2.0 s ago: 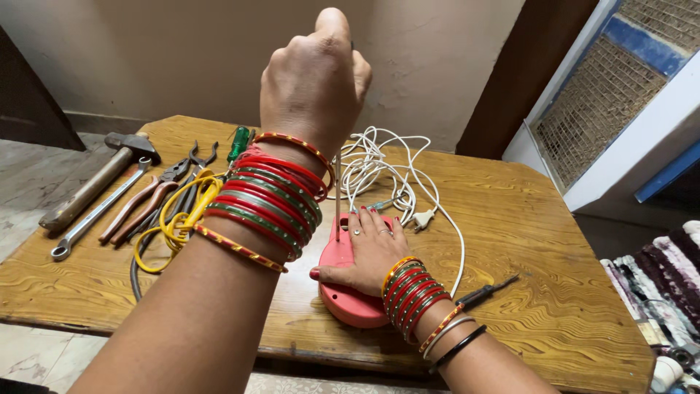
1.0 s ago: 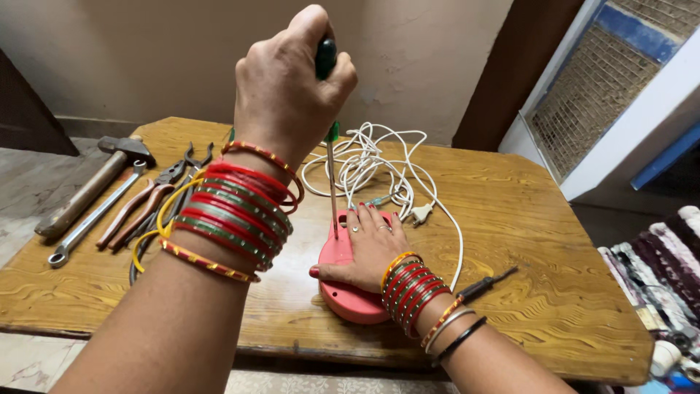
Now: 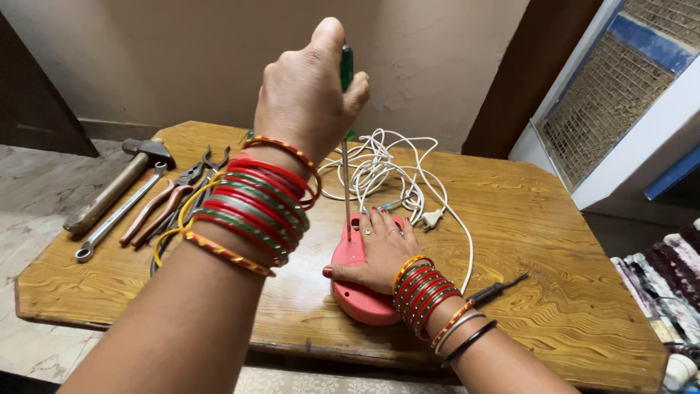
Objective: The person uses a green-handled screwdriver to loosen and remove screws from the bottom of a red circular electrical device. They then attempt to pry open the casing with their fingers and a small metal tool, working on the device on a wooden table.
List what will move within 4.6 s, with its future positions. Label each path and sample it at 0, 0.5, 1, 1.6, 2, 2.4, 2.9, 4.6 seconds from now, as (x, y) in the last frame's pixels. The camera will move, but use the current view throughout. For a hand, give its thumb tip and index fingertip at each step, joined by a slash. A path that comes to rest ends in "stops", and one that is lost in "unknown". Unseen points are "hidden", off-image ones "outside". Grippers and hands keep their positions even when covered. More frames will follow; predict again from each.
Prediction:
long green-handled screwdriver: (345, 142) (362, 143) (354, 153) (357, 142) (358, 148) (352, 144) (359, 140) (326, 95)
left hand: (367, 75)/(334, 52) (391, 80)/(371, 49) (377, 62)/(348, 51) (384, 80)/(354, 54) (384, 78)/(359, 45) (377, 91)/(340, 53) (381, 99)/(363, 67) (349, 22)/(314, 3)

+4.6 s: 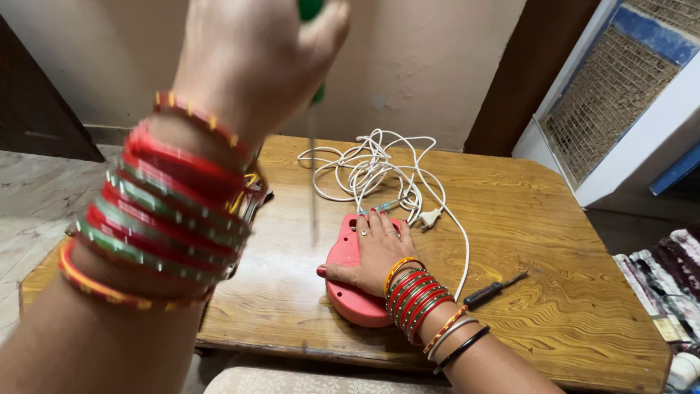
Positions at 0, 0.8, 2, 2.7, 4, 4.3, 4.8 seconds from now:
long green-handled screwdriver: (313, 104) (287, 228) (292, 219) stops
red circular extension cord reel: (366, 274) (366, 274) (374, 276) (365, 241) (368, 241) stops
left hand: (335, 30)/(300, 12) (301, 191)/(277, 193) (353, 217)/(340, 248) (342, 205)/(364, 206) (347, 211)/(371, 213) (340, 209)/(366, 212) (330, 209)/(356, 217)
right hand: (320, 273)/(364, 215) (323, 273)/(367, 215) (338, 291)/(386, 226) (339, 264)/(377, 190) (333, 273)/(368, 198) (325, 271)/(365, 199) (326, 268)/(368, 199)

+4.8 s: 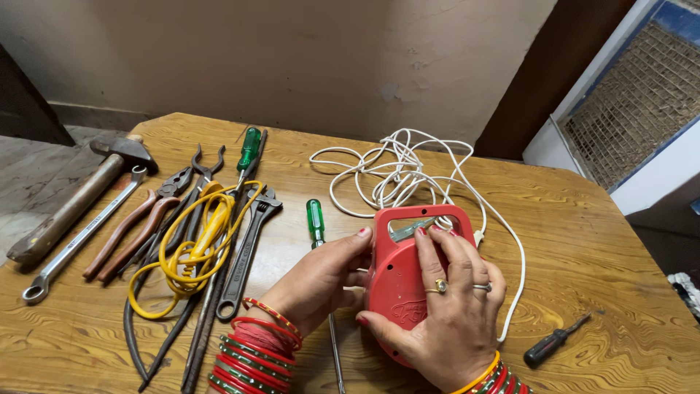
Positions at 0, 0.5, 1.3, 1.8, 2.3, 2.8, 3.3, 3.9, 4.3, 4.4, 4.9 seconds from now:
red circular extension cord reel: (419, 287) (421, 288) (428, 310) (448, 287) (449, 296) (449, 312) (443, 312) (442, 319) (438, 314) stops
left hand: (364, 236)/(393, 245) (375, 281)/(398, 260) (392, 256)/(405, 249) (382, 273)/(393, 255) (395, 287)/(405, 254) (397, 288)/(412, 258) (395, 282)/(409, 254) (396, 286)/(406, 259) (394, 289)/(405, 258) (394, 288)/(405, 259) (393, 274)/(403, 256)
right hand: (362, 319)/(422, 231) (366, 317)/(424, 233) (445, 237)/(444, 220) (499, 223)/(492, 220) (518, 221)/(509, 211) (426, 256)/(423, 240) (430, 256)/(427, 247) stops

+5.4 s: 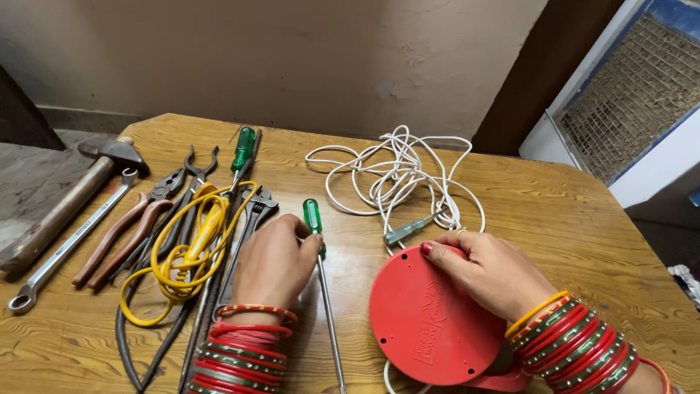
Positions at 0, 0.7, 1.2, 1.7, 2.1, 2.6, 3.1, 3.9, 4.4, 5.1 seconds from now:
long green-handled screwdriver: (322, 268) (318, 270) (211, 162) (293, 161) (298, 164) (342, 167) (393, 142) (473, 137) (490, 167) (461, 180)
red circular extension cord reel: (440, 315) (439, 324) (436, 322) (429, 343) stops
left hand: (321, 240)/(303, 240) (323, 251)/(305, 260) (215, 153)/(226, 165) (302, 157)/(302, 159) (307, 158)/(307, 163) (352, 164)/(344, 165) (394, 141)/(367, 94) (456, 129)/(453, 111) (467, 161)/(464, 130) (459, 159)/(442, 134)
right hand: (427, 248)/(434, 249) (425, 255)/(433, 264) (420, 265)/(431, 259) (393, 337)/(416, 244) (399, 322)/(418, 251) (399, 322)/(418, 250) (399, 324)/(415, 250) (400, 342)/(416, 275) (395, 361)/(406, 280) (387, 349)/(403, 284)

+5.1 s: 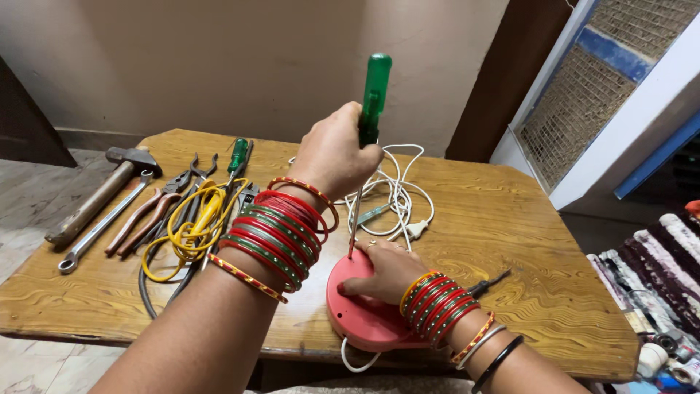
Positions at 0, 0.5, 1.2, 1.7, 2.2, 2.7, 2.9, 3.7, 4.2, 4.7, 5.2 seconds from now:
long green-handled screwdriver: (365, 151) (375, 138) hidden hidden (372, 157) (370, 157) (369, 158) (366, 159) (359, 155) (369, 158) (373, 161)
left hand: (374, 143)/(366, 129) (395, 110)/(362, 45) (397, 39)/(392, 82) (409, 43)/(405, 93) (410, 51)/(388, 96) (387, 41)/(393, 96) (381, 40)/(386, 80) (401, 115)/(369, 109) (372, 85)/(366, 89) (373, 111)/(362, 108) (402, 96)/(377, 92)
right hand: (341, 289)/(359, 250) (323, 301)/(354, 235) (324, 305)/(351, 236) (323, 302)/(359, 234) (325, 304)/(360, 240) (325, 304)/(356, 245) (323, 300)/(349, 234) (323, 304)/(359, 238) (324, 305)/(358, 243) (324, 305)/(359, 246) (324, 304)/(361, 249)

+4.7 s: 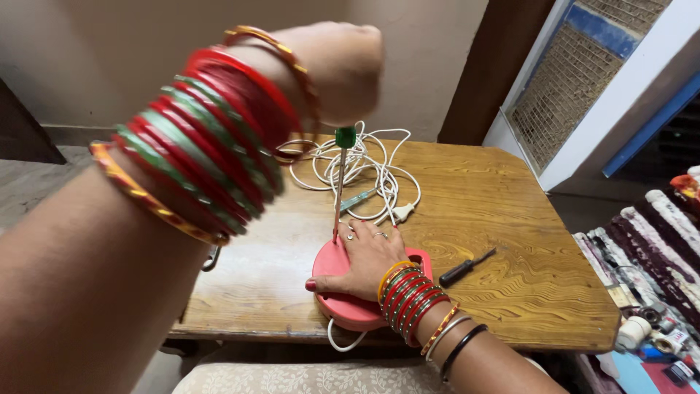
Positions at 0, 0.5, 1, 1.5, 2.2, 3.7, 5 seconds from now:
long green-handled screwdriver: (345, 142) (349, 145) (342, 163) (340, 147) (352, 144) (342, 149) hidden
left hand: (346, 95)/(335, 92) (374, 79)/(349, 75) (377, 47)/(350, 85) (376, 68)/(348, 64) (381, 76)/(380, 45) (382, 80)/(348, 61) (380, 31)/(351, 49)

